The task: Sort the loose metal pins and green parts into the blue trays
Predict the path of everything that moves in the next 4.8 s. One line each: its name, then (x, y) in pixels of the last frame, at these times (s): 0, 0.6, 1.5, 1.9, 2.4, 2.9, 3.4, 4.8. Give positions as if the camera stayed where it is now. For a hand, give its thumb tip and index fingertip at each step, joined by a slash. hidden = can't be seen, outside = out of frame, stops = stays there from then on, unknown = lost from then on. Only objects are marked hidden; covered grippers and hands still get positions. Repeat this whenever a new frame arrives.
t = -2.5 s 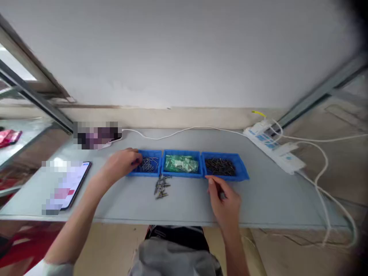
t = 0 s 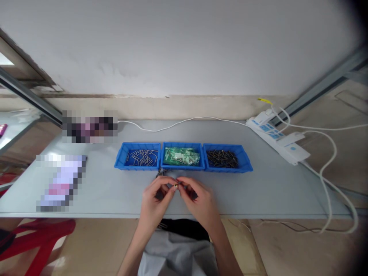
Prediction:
right hand: (182, 185)/(176, 182) (182, 185)/(176, 183) (181, 182)/(177, 180) (180, 183)/(178, 179) (180, 184)/(178, 180) (180, 183)/(178, 178) (183, 184)/(180, 183) (178, 189)/(173, 191)

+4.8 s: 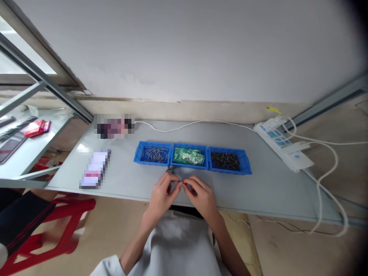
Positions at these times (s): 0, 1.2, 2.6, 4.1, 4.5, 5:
left hand: (179, 183)/(179, 184) (183, 181)/(183, 180) (169, 183)/(170, 181) (184, 180)/(185, 181) stops
right hand: (185, 184)/(181, 184) (188, 182)/(184, 178) (220, 168)/(216, 165) (187, 179)/(185, 182) (189, 180)/(185, 178) (185, 183)/(184, 183)

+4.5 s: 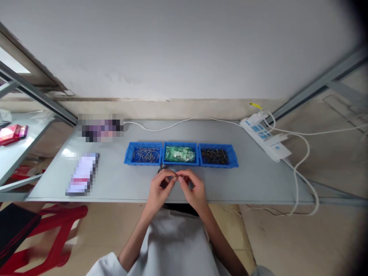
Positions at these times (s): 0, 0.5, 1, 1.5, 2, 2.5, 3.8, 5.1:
left hand: (175, 178)/(176, 179) (175, 179)/(176, 179) (162, 179)/(163, 178) (171, 180)/(172, 180) (176, 179)/(176, 179) (175, 178)/(175, 179) (162, 176)/(163, 171) (176, 177)/(174, 179)
right hand: (180, 178)/(177, 176) (177, 181)/(176, 181) (222, 156)/(222, 152) (182, 178)/(179, 176) (181, 178)/(180, 178) (180, 178)/(176, 176) (190, 174)/(185, 171) (178, 178)/(176, 179)

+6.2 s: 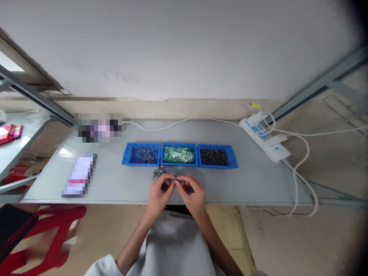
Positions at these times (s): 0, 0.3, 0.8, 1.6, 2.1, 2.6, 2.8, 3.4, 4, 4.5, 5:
small metal pin: (175, 179) (201, 161) hidden hidden hidden hidden hidden hidden hidden hidden hidden
small metal pin: hidden hidden hidden hidden hidden hidden hidden hidden hidden (165, 175) (175, 176)
left hand: (174, 182)/(175, 180) (168, 177)/(170, 176) (148, 174)/(149, 173) (175, 180)/(178, 180) (176, 181)/(177, 181) (174, 181)/(175, 181) (174, 181)/(174, 181) (174, 180)/(174, 179) (154, 173)/(156, 175) (153, 172)/(156, 175) (174, 180)/(176, 178)
right hand: (178, 181)/(176, 182) (202, 163)/(201, 161) (177, 179)/(174, 176) (178, 178)/(177, 180) (184, 177)/(179, 178) (178, 182)/(175, 178) (178, 181)/(174, 178) (181, 179)/(179, 178) (170, 179)/(166, 177) (168, 177)/(165, 178) (179, 177)/(176, 180)

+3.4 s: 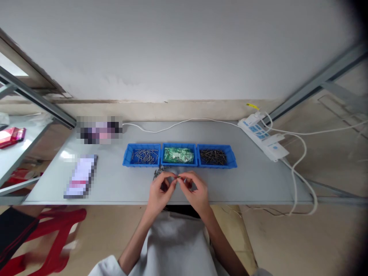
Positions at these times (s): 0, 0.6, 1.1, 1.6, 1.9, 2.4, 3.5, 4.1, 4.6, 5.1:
small metal pin: hidden hidden (166, 176) (176, 176) (173, 178) (173, 177) hidden hidden hidden hidden
left hand: (174, 181)/(174, 180) (154, 173)/(157, 176) (153, 173)/(156, 175) (174, 181)/(176, 178) (174, 181)/(177, 182) (173, 180)/(174, 179) (152, 177)/(154, 176) (152, 178)/(152, 181) (151, 176)/(147, 175) (153, 178)/(152, 179)
right hand: (181, 179)/(180, 178) (170, 179)/(167, 177) (168, 178)/(166, 178) (179, 177)/(177, 180) (177, 180)/(174, 178) stops

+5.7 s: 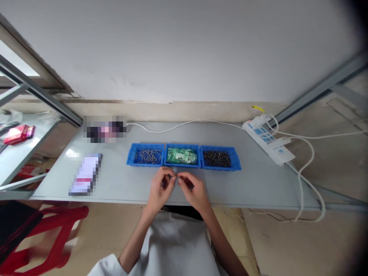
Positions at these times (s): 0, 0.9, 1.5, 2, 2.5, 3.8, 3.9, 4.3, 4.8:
small metal pin: (176, 176) (178, 177) (214, 159) hidden hidden hidden hidden hidden hidden
small metal pin: hidden hidden hidden hidden (155, 175) (177, 176) stops
left hand: (173, 177)/(173, 179) (174, 180)/(176, 179) (161, 178)/(163, 176) (157, 178)/(158, 178) (152, 178)/(153, 179) (175, 179)/(176, 179) stops
right hand: (179, 179)/(176, 179) (180, 180)/(179, 178) (213, 162)/(216, 159) (206, 169)/(203, 165) (198, 174)/(194, 170) (182, 179)/(176, 175) stops

